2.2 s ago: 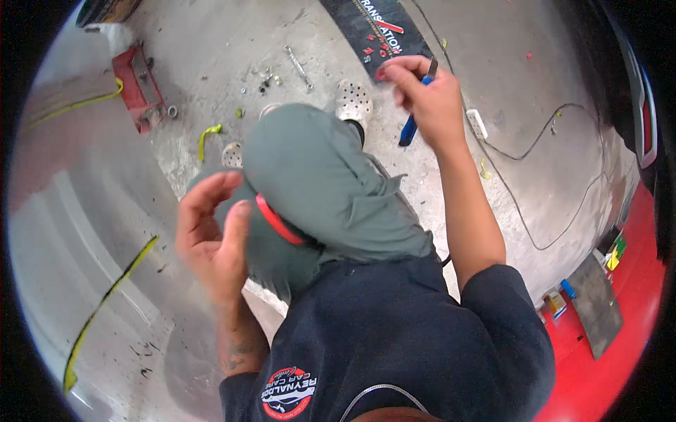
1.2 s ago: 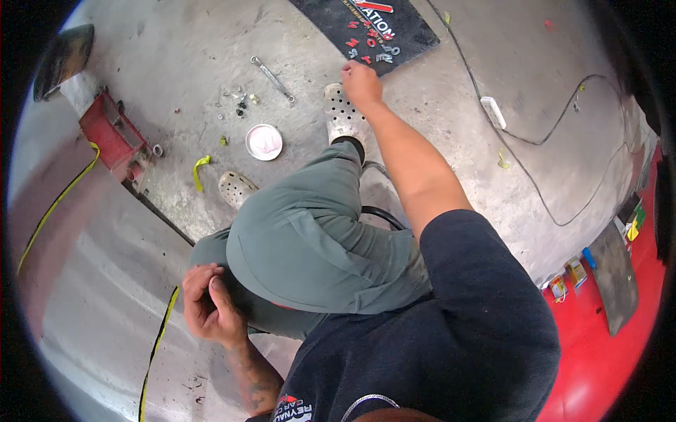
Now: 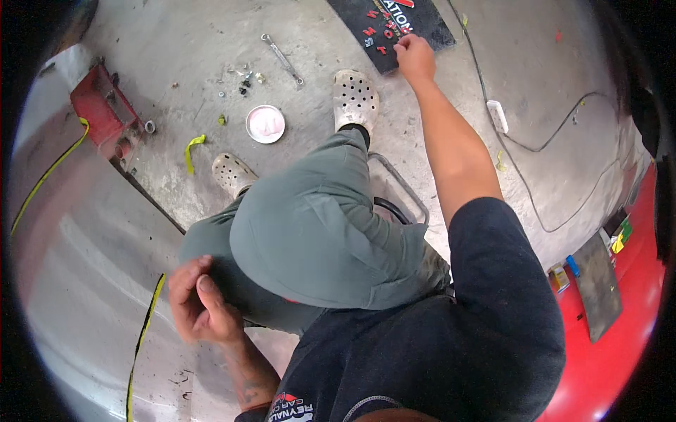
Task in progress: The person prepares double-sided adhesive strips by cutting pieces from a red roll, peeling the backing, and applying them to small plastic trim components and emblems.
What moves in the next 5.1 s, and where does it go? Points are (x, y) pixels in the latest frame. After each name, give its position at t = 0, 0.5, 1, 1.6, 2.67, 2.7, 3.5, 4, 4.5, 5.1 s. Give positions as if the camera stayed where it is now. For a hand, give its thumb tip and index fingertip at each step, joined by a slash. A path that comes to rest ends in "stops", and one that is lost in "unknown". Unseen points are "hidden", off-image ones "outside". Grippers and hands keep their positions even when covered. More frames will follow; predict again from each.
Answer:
blue utility knife: hidden (334, 319) (343, 303) hidden (299, 295) (299, 296) (296, 296) (293, 303) stops
red double-sided tape roll: (290, 301) (290, 301) (290, 301) hidden (296, 314) (296, 315) (294, 317) (287, 322) stops
small chrome emblem letter: (347, 133) (292, 246) (247, 249) (278, 217) (291, 212) (291, 213) (292, 213) (279, 208) (282, 203) (284, 202)
left hand: (196, 273)/(194, 264) (291, 315)/(270, 292) (228, 319)/(229, 308) (245, 305)/(238, 286) (253, 299)/(256, 289) (253, 300)/(256, 289) (253, 303)/(254, 291) (243, 306)/(245, 289) (244, 307)/(245, 293) (248, 306)/(248, 294)
right hand: (393, 44)/(397, 39) (298, 315)/(291, 316) (303, 301)/(294, 276) (281, 276)/(286, 264) (273, 304)/(278, 289) (273, 304)/(278, 289) (269, 304)/(275, 289) (267, 309)/(272, 295) stops

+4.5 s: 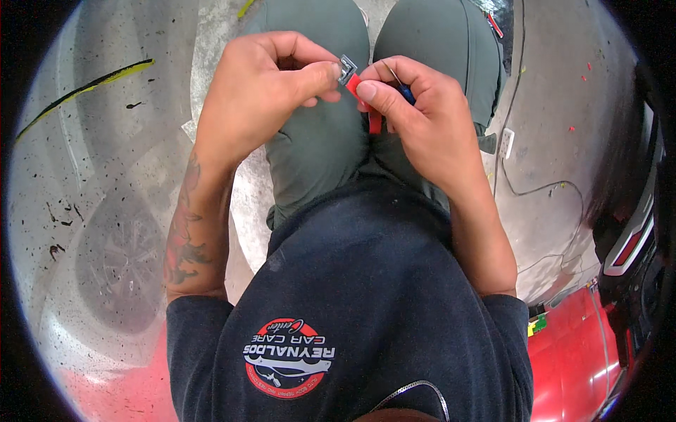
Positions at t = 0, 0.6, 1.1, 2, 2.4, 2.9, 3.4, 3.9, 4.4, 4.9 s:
blue utility knife: (407, 94) (409, 94) (410, 93) (395, 93) (388, 101) (406, 107) (386, 139) (391, 129) (423, 116) (411, 130)
red double-sided tape roll: (375, 118) (377, 119) (379, 120) (379, 105) (379, 99) (379, 91) stops
small chrome emblem letter: (346, 70) (351, 71) (353, 71) (346, 77) (342, 91) (335, 86) (332, 107) (347, 136) (342, 129) (342, 128)
left hand: (336, 65)/(332, 64) (340, 68)/(334, 67) (341, 67)/(335, 69) (339, 72)/(336, 75) (338, 83)/(336, 89) (344, 97)/(333, 97) (336, 106)/(333, 110) (341, 134)/(346, 135) (336, 129)/(338, 125) (332, 121)/(336, 120)
right hand: (365, 84)/(364, 85) (365, 83)/(364, 84) (365, 81)/(366, 81) (361, 81)/(364, 76) (360, 90)/(368, 87) (380, 100)/(379, 76) (386, 149)/(383, 116) (380, 134)/(382, 109) (403, 117)/(405, 96) (381, 131)/(382, 112)

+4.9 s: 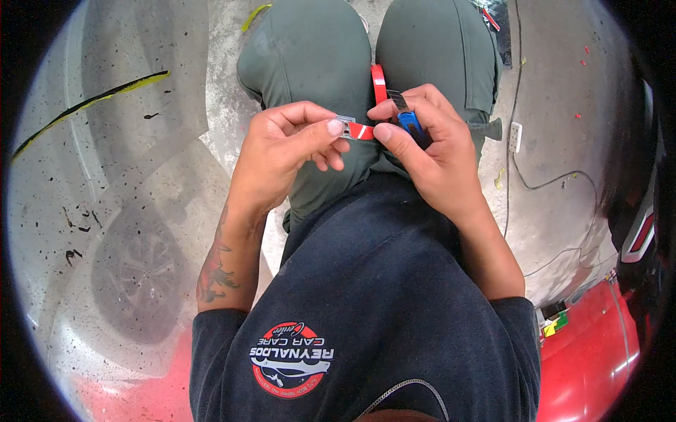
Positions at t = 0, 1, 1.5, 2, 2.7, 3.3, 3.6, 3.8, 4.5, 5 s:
blue utility knife: (410, 122) (389, 122) (390, 158) (387, 166) (385, 169) (376, 151) (378, 153) (379, 154) (409, 123) (380, 109)
small chrome emblem letter: (345, 127) (338, 125) (341, 130) (353, 133) (352, 135) (354, 133) (354, 135) (354, 135) (328, 119) (333, 114)
left hand: (335, 121)/(339, 121) (340, 131)/(337, 126) (343, 133)/(342, 129) (355, 135)/(355, 130) (357, 135)/(354, 138) (358, 133)/(357, 135) (359, 135)/(357, 137) (358, 136)/(357, 137) (332, 121)/(330, 116) (334, 117)/(337, 105)
right hand: (381, 126)/(381, 108) (366, 126)/(369, 118) (381, 160)/(383, 136) (384, 165)/(387, 156) (386, 170)/(392, 167) (388, 175)/(397, 176) (388, 179)/(399, 178) (389, 180)/(400, 179) (384, 127)/(382, 96) (357, 122)/(361, 105)

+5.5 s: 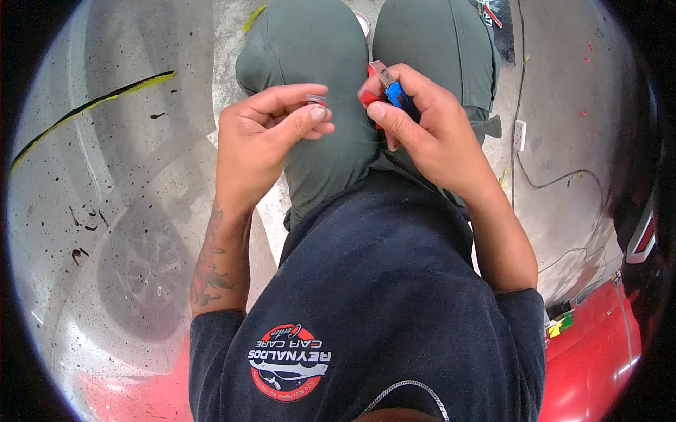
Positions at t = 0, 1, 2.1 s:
small chrome emblem letter: (316, 101) (342, 112) (347, 115)
left hand: (318, 106)/(317, 99) (329, 116)/(335, 95) (337, 120)/(343, 100)

